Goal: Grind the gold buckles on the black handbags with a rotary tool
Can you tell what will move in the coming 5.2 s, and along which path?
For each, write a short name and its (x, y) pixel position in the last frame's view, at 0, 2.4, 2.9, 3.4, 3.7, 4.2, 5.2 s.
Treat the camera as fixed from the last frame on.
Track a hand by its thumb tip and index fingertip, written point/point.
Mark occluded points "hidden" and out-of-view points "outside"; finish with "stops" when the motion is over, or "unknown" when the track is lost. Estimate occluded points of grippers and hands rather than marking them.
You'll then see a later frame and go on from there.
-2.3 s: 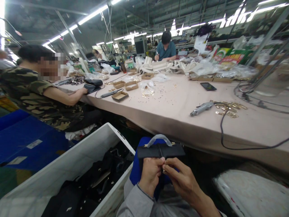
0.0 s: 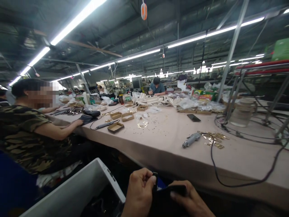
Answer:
black handbag: (165, 199) hidden hidden (137, 189) outside outside outside
gold buckle: hidden hidden (136, 125) (137, 175) (142, 187) (141, 191) (141, 192)
right hand: (173, 194)/(171, 188) (142, 124)/(144, 123) (134, 125)/(135, 125) (137, 169)/(139, 174) (142, 180)/(142, 183) (140, 185)/(140, 189) (142, 195)/(141, 194)

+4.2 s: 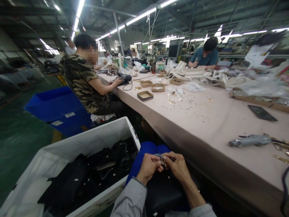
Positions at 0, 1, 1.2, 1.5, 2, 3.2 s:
left hand: (165, 162)/(164, 163) (163, 160)/(161, 160) (163, 160)/(163, 160) (164, 160)/(164, 162) (163, 157)/(163, 163) (162, 157)/(162, 164)
right hand: (163, 156)/(161, 157) (163, 164)/(161, 162) (163, 163)/(162, 162) (164, 163)/(162, 162) (164, 164)/(163, 166) (166, 165)/(164, 170)

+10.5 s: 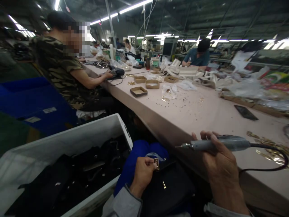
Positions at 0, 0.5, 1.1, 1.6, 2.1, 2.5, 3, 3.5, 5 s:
black handbag: (168, 188) (163, 197) (162, 197) (162, 198) (162, 197) (160, 199) (160, 195) (160, 194) hidden
gold buckle: (157, 164) (156, 168) (155, 168) (155, 168) (156, 168) (155, 168) (154, 167) (155, 170) hidden
gray corded rotary tool: (217, 144) (187, 157) (185, 157) (183, 157) (181, 158) (173, 159) (185, 159) (193, 156) (149, 142)
left hand: (155, 166)/(158, 168) (155, 169)/(157, 172) (153, 170)/(155, 174) (153, 169)/(158, 171) (153, 171)/(158, 172) (154, 169)/(158, 174) (153, 168)/(155, 168) (155, 176)/(156, 171) unknown
right hand: (211, 136)/(216, 135) (179, 148)/(185, 146) (176, 148)/(183, 146) (175, 148)/(181, 146) (169, 150)/(177, 148) (161, 156)/(164, 152) (175, 152)/(181, 148) (185, 149)/(189, 146) (143, 141)/(148, 137)

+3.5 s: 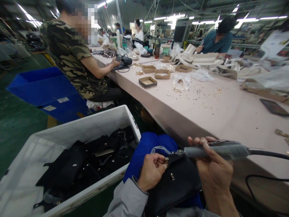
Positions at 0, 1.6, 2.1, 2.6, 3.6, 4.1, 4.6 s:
gray corded rotary tool: (214, 151) (161, 134) (161, 134) (170, 131) (195, 147) stops
right hand: (205, 144)/(209, 140) (155, 132)/(159, 129) (155, 133)/(159, 129) (166, 128)/(169, 125) (197, 141)/(197, 136) stops

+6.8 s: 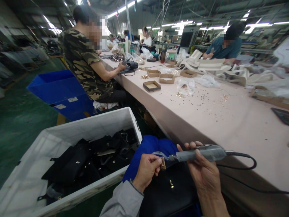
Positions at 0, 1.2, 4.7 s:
gray corded rotary tool: (198, 155) (197, 155) (276, 135)
right hand: (197, 150)/(200, 145) (197, 150)/(199, 145) (288, 124)/outside

